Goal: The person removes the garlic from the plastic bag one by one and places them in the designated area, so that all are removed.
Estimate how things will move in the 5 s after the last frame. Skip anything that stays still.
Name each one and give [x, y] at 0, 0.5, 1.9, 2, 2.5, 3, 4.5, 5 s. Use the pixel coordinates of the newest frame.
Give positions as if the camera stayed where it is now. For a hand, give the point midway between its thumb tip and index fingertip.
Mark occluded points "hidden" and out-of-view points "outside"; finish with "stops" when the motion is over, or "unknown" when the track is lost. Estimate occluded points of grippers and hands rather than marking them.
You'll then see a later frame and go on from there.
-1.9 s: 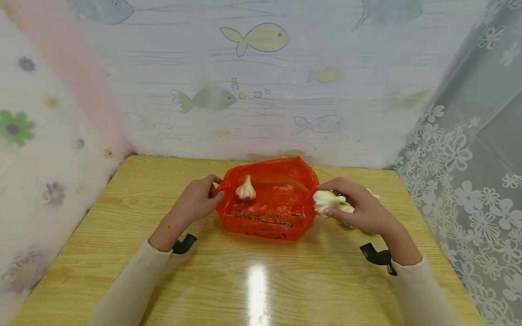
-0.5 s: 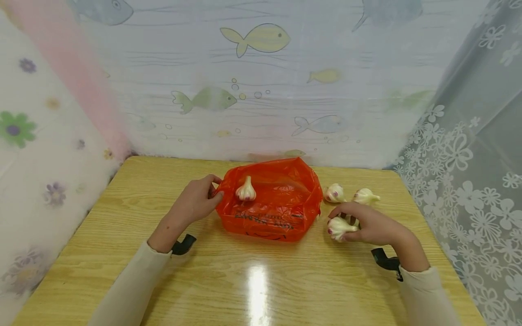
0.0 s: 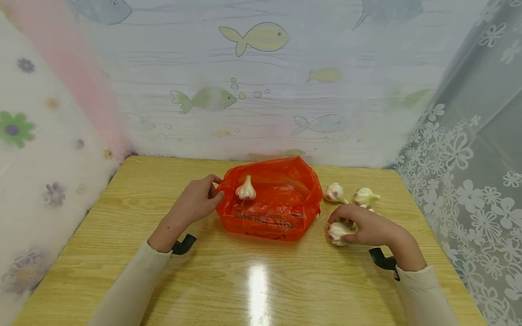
right hand: [332, 233] [332, 231] [330, 215] [330, 213] [319, 198] [298, 190] [254, 191] [247, 193]

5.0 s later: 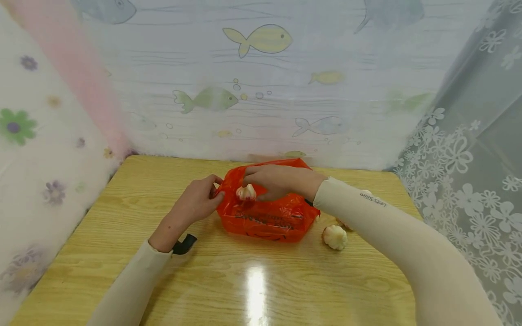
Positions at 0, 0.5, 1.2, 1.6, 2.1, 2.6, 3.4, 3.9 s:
white garlic bulb with purple streaks: [246, 192] [246, 193] [247, 198] [248, 200] [250, 201] [257, 198] [267, 193] [278, 189]
right hand: [247, 194] [242, 194] [243, 200] [245, 202] [246, 203] [253, 202] [260, 199] [270, 196]

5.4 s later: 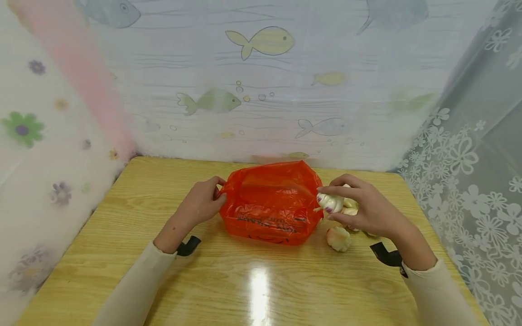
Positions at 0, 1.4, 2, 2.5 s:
white garlic bulb with purple streaks: [331, 202] [371, 221] [369, 232] [363, 233]
right hand: [322, 206] [364, 225] [362, 236] [359, 238]

